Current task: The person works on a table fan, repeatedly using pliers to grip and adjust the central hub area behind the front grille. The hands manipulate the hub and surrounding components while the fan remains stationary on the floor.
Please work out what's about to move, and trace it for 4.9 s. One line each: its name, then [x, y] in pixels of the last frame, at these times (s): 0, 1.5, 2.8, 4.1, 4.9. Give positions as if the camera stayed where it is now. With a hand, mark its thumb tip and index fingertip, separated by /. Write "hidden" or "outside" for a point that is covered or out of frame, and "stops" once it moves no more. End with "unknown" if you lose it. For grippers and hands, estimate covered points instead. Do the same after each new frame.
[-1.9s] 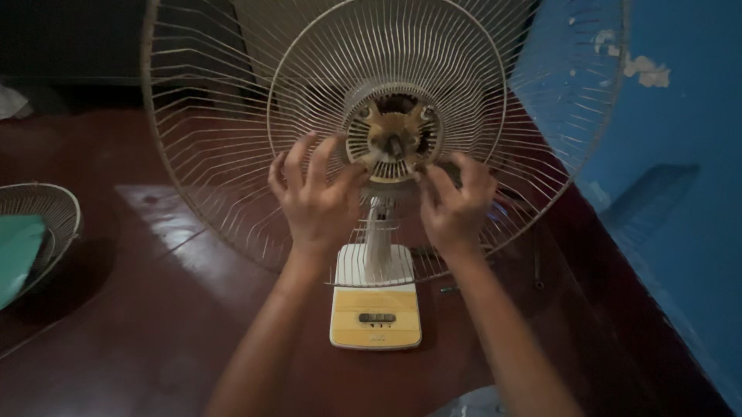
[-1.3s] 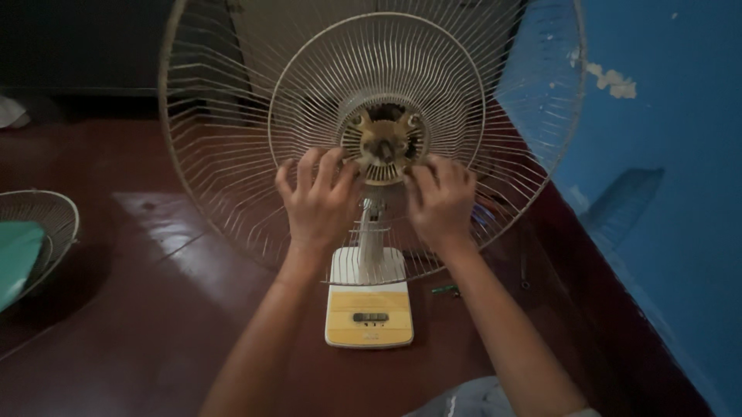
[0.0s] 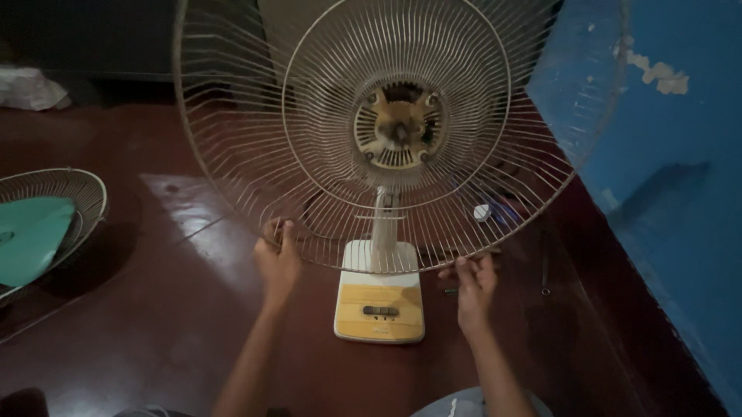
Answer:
table fan with wire grille and yellow base: [397, 133] [401, 127] [381, 126] [390, 139] [383, 156]
left hand: [287, 222]/[290, 221] [292, 220]/[293, 222] [395, 306]/[382, 280] [405, 241]/[359, 208] [398, 245]/[375, 218]
right hand: [460, 258]/[461, 253] [463, 256]/[463, 247] [502, 294]/[508, 290] [522, 252]/[533, 249] [444, 234]/[448, 225]

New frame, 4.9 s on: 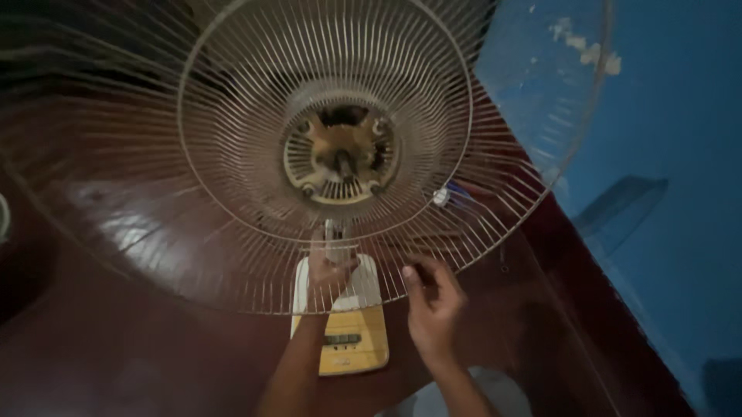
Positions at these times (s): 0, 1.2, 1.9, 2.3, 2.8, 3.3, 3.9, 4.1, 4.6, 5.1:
table fan with wire grille and yellow base: [340, 160] [360, 156] [356, 151] [361, 155] [363, 161] [361, 147] [355, 140] [360, 139] [338, 140] [340, 143]
left hand: [360, 260]/[334, 230] [354, 265]/[334, 229] [359, 331]/[323, 239] [359, 331]/[325, 236] [367, 323]/[328, 237] [230, 268]/[239, 252] [227, 266]/[233, 256] stops
right hand: [409, 267]/[412, 255] [356, 221]/[382, 214] [443, 254]/[435, 266] [438, 256]/[434, 266] [437, 246]/[436, 264] [436, 254]/[435, 272] [469, 242]/[476, 257] [569, 170]/[582, 171] [340, 81]/[382, 84] [311, 146]/[354, 135]

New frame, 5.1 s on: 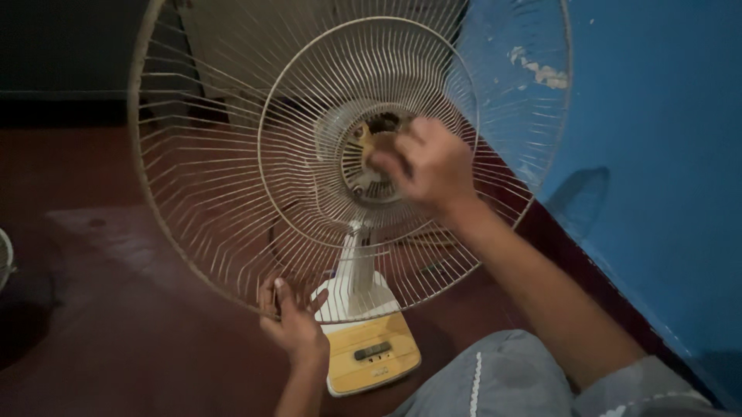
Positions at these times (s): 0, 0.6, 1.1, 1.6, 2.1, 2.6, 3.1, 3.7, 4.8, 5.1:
left hand: [280, 281]/[281, 274] [270, 254]/[189, 252] [407, 180]/[370, 129] [406, 191]/[373, 125] [410, 186]/[369, 135] [412, 195]/[365, 137] [420, 194]/[393, 149] [384, 163]/[386, 160] [410, 208]/[378, 168] [412, 209]/[381, 164]
right hand: [375, 157]/[397, 149] [378, 163]/[393, 167] [381, 160]/[396, 167] [379, 162]/[394, 165] [402, 205]/[407, 209] [526, 211]/[525, 222] [513, 195]/[504, 225] [516, 187]/[516, 195] [491, 234]/[485, 237] [466, 269]/[452, 271]

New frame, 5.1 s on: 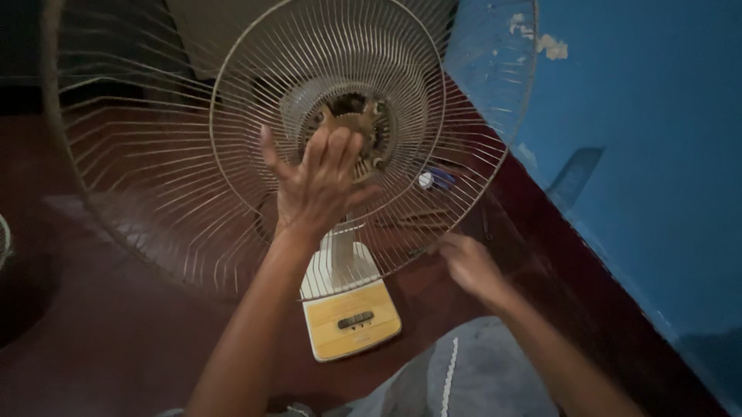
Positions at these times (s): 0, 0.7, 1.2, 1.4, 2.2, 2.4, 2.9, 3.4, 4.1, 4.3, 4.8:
small green-handled screwdriver: [422, 251] [405, 175] [402, 175] [401, 177] [396, 178] [394, 178] [385, 177] hidden hidden hidden hidden
left hand: [384, 189]/[350, 143] [369, 199]/[351, 145] [373, 196]/[351, 146] [377, 196]/[350, 146] [378, 198]/[352, 144] [374, 199]/[353, 144] [363, 191]/[351, 145] [343, 157]/[347, 144] [381, 177]/[351, 145] [361, 179]/[352, 144] [374, 174]/[352, 144]
right hand: [444, 250]/[432, 252] [388, 179]/[387, 165] [388, 180]/[387, 164] [386, 180]/[385, 166] [389, 182]/[389, 169] [388, 178]/[390, 172] [382, 166]/[395, 174] [384, 185]/[396, 163] [384, 182]/[389, 165] [387, 184]/[391, 163] [383, 169]/[388, 176]

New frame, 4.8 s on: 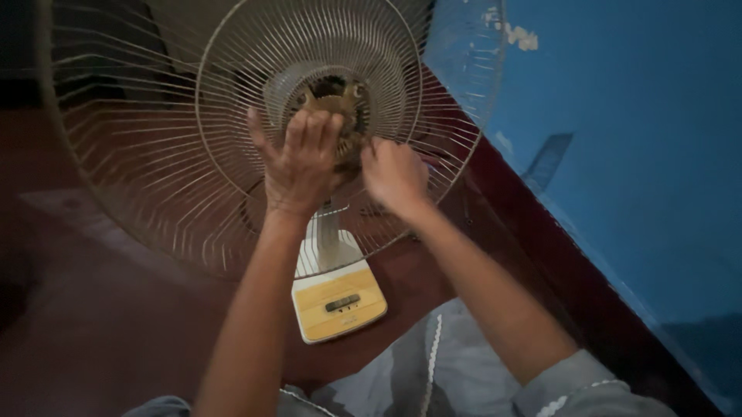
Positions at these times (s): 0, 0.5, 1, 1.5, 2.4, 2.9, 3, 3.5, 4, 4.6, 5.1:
large pliers with brown handles: hidden [414, 201] [414, 201] [411, 190] [573, 183] [516, 177] [477, 202] [418, 204] [376, 207] [360, 233] [406, 204]
left hand: [356, 153]/[333, 121] [371, 164]/[333, 125] [374, 162]/[332, 126] [373, 160]/[333, 132] [381, 166]/[340, 125] [371, 181]/[335, 123] [368, 176]/[337, 124] [370, 158]/[338, 123] [371, 166]/[339, 122] [357, 178]/[338, 129] [374, 173]/[336, 126]
right hand: [364, 146]/[370, 155] [493, 189]/[491, 194] [405, 225]/[409, 217] [384, 207]/[390, 196] [565, 192]/[558, 177] [510, 213]/[479, 185] [461, 229]/[445, 213] [421, 222]/[423, 217] [411, 196]/[411, 201] [404, 228]/[384, 223] [398, 228]/[415, 212]

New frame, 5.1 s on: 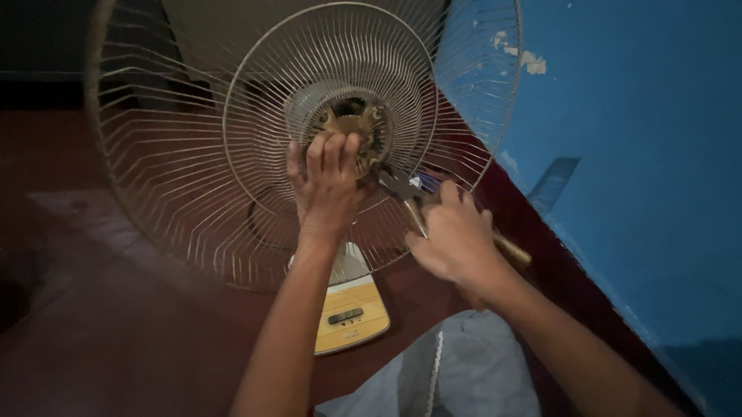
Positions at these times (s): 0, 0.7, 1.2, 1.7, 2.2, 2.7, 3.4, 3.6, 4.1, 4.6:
large pliers with brown handles: [443, 226] [410, 239] [441, 239] [444, 237] [433, 243] [413, 257] [448, 220] [447, 221] [446, 227] [427, 243]
left hand: [386, 186]/[352, 140] [361, 162]/[354, 136] [386, 175]/[352, 135] [389, 180]/[355, 138] [385, 181]/[356, 140] [347, 177]/[352, 140] [378, 187]/[355, 138] [370, 188]/[357, 139] [384, 177]/[356, 140] [345, 168]/[354, 138]
right hand: [410, 242]/[426, 226] [398, 213]/[383, 216] [424, 238]/[428, 239] [422, 233]/[428, 221] [421, 221]/[418, 229] [418, 237]/[411, 244] [416, 244]/[433, 220] [414, 243]/[434, 217] [419, 242]/[437, 214] [426, 210]/[416, 226]

